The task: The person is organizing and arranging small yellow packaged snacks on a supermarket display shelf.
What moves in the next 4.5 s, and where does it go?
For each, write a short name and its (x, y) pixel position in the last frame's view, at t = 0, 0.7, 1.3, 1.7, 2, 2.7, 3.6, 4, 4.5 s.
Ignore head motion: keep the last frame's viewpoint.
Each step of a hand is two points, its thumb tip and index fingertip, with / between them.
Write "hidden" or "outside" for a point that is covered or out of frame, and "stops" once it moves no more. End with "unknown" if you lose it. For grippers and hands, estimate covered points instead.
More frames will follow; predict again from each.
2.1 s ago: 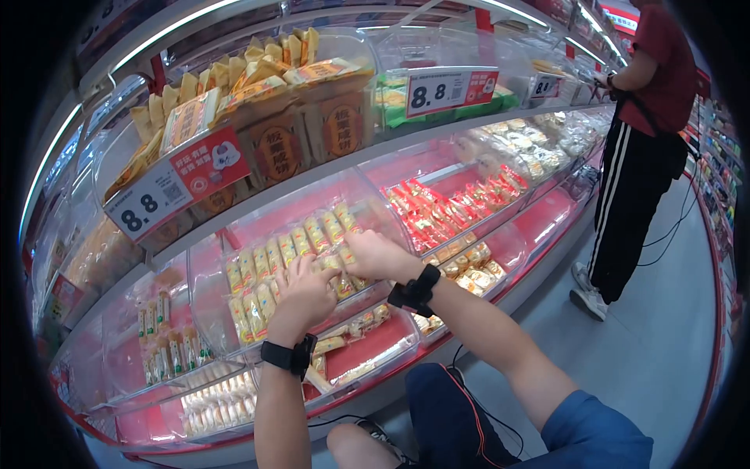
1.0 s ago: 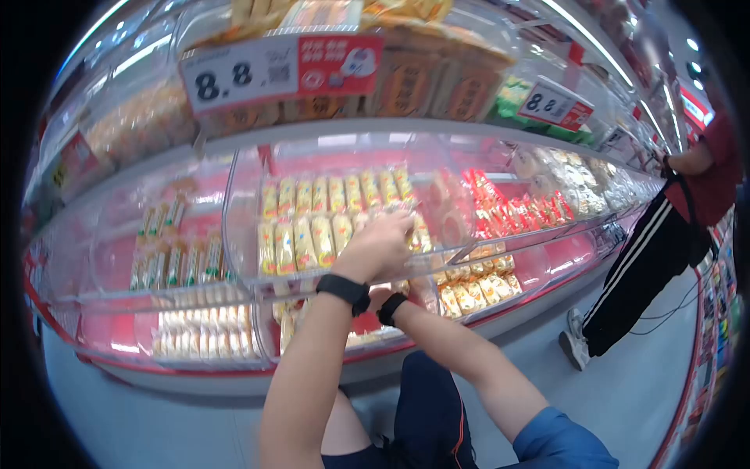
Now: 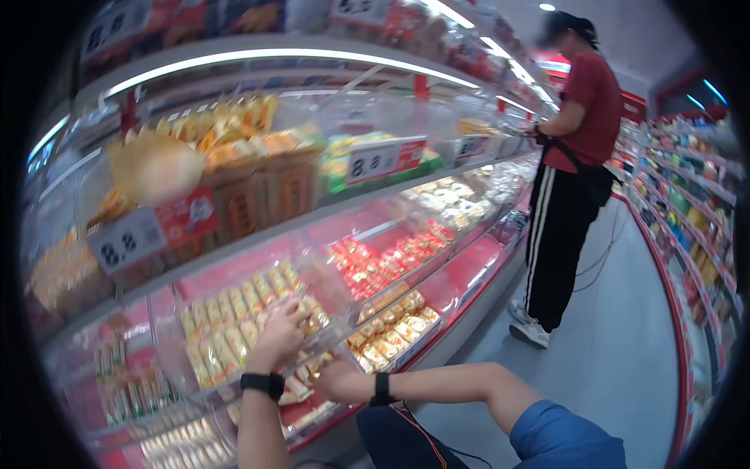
yellow wrapped snack roll: hidden (346, 318) (314, 318) (317, 318) (312, 296) (311, 303) (311, 304) (312, 306) (305, 305)
right hand: (326, 390)/(318, 382) (372, 302)/(358, 293) (334, 353)/(327, 334) (336, 345)/(330, 325) (319, 317)/(321, 297) (319, 314)/(324, 309) (316, 317)/(322, 308) (321, 319)/(323, 311) (305, 308)/(302, 296)

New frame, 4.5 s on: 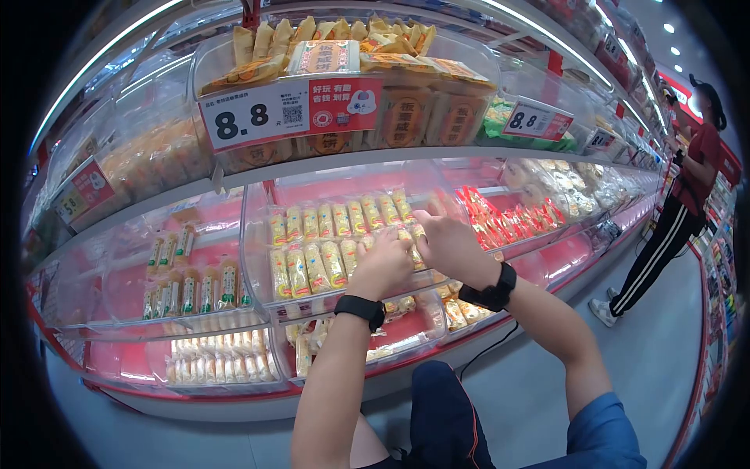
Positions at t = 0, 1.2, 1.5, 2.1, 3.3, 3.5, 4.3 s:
yellow wrapped snack roll: hidden hidden hidden (460, 385) (418, 373) (425, 374) hidden
yellow wrapped snack roll: hidden hidden hidden (459, 355) (461, 338) (470, 333) (509, 330)
left hand: (403, 257)/(407, 246) (393, 242)/(398, 238) (393, 242)/(397, 239) (424, 379)/(412, 354) (413, 386)/(407, 364) (414, 392)/(423, 362) (319, 204)/(325, 192)
right hand: (423, 242)/(424, 229) (386, 311)/(385, 308) (411, 326)/(409, 305) (457, 386)/(440, 354) (440, 364)/(440, 352) (446, 359)/(450, 350) (492, 350)/(496, 346)

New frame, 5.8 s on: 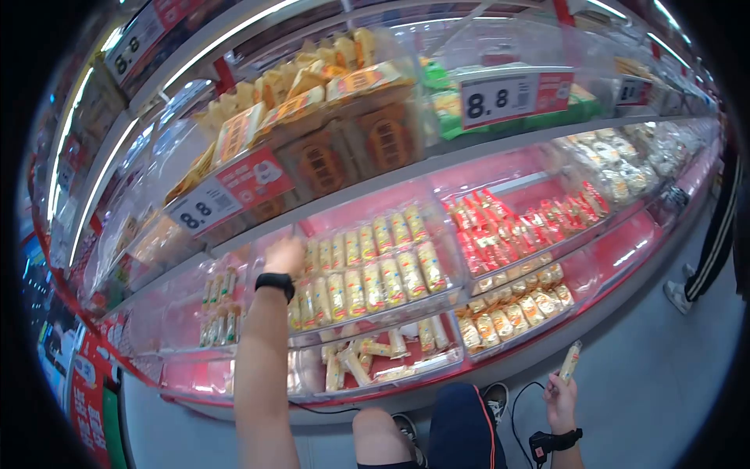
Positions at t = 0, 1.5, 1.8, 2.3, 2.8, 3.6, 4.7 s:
yellow wrapped snack roll: (570, 362) (558, 334) (541, 329) (493, 346) (345, 275) (311, 251) (310, 249)
left hand: (298, 260)/(304, 250) (291, 298)/(292, 276) (288, 304)/(295, 276) (286, 292)/(294, 278) (283, 269)/(293, 268) (281, 273)/(290, 274) (283, 272)/(305, 253)
right hand: (554, 376)/(558, 374) (558, 359)/(558, 317) (540, 357)/(542, 318) (496, 367)/(495, 339) (353, 296)/(363, 269) (301, 233)/(309, 235) (311, 262)/(322, 259)

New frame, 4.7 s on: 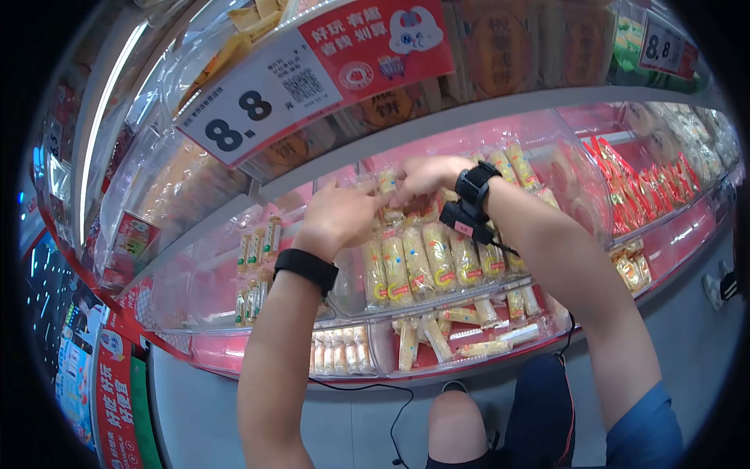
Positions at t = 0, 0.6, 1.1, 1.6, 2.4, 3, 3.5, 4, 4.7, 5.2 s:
yellow wrapped snack roll: hidden hidden (464, 325) (427, 198) (412, 185) (414, 184) hidden hidden (407, 190) (408, 191)
left hand: (358, 221)/(389, 195) (366, 220)/(387, 198) (372, 228)/(386, 197) (365, 223)/(388, 196) (370, 224)/(390, 197) (373, 214)/(400, 184) (388, 217)/(403, 194) (371, 213)/(389, 197) (374, 210)/(393, 198) (373, 222)/(413, 188)
right hand: (395, 207)/(406, 204) (473, 329)/(470, 319) (474, 348)/(460, 332) (449, 217)/(433, 212) (410, 195)/(421, 181) (424, 206)/(430, 192) (411, 218)/(405, 202) (415, 213)/(418, 202) (423, 212)/(403, 163) (420, 213)/(421, 194)

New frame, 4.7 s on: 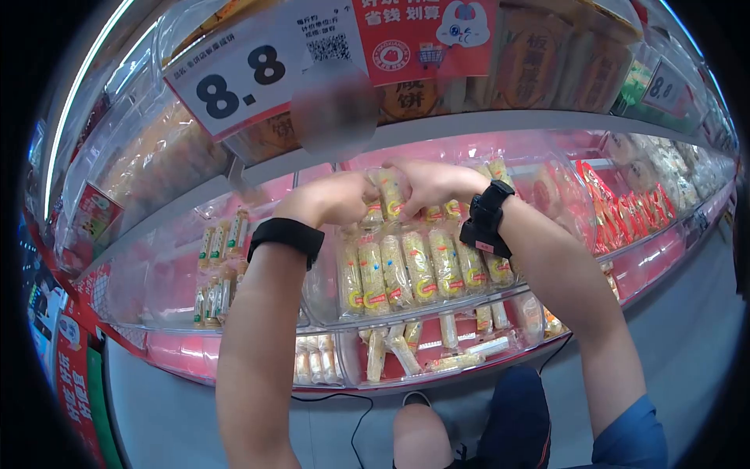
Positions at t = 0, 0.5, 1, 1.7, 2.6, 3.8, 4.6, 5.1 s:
yellow wrapped snack roll: hidden hidden hidden hidden (432, 159) (415, 190) (410, 193) hidden
left hand: (354, 212)/(374, 201) (352, 224)/(396, 193) (349, 212)/(391, 193) (347, 216)/(391, 193) (348, 214)/(393, 194) (349, 215)/(393, 191) (356, 213)/(381, 190) (404, 200)/(409, 186)
right hand: (406, 218)/(388, 166) (400, 220)/(402, 200) (468, 349)/(444, 331) (450, 338)/(441, 330) (425, 145)/(418, 144) (418, 195)/(425, 171) (409, 197)/(423, 195) (412, 202)/(419, 197)

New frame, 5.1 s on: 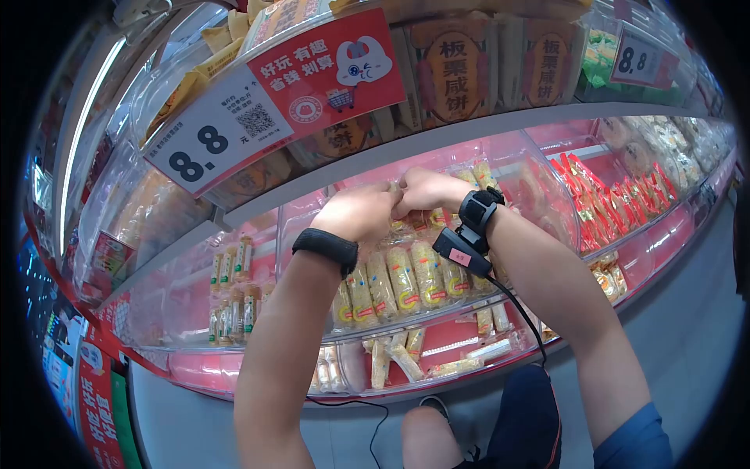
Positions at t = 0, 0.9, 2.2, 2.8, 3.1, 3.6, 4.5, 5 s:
yellow wrapped snack roll: hidden (479, 319) (477, 231) (413, 200) (413, 198) (421, 209) stops
yellow wrapped snack roll: hidden hidden (491, 324) (491, 324) (491, 324) (491, 324) (495, 300) (500, 271)
left hand: (383, 217)/(389, 202) (379, 206)/(396, 197) (385, 207)/(392, 202) (380, 202)/(397, 191) (381, 209)/(398, 191) (389, 211)/(415, 191) (417, 228)/(412, 193) (413, 227)/(411, 195)
right hand: (395, 217)/(403, 211) (491, 346)/(488, 336) (491, 271)/(510, 229) (411, 209)/(424, 216) (418, 205)/(429, 213) (421, 251)/(429, 242) (483, 321)/(483, 314) (519, 258)/(445, 277)

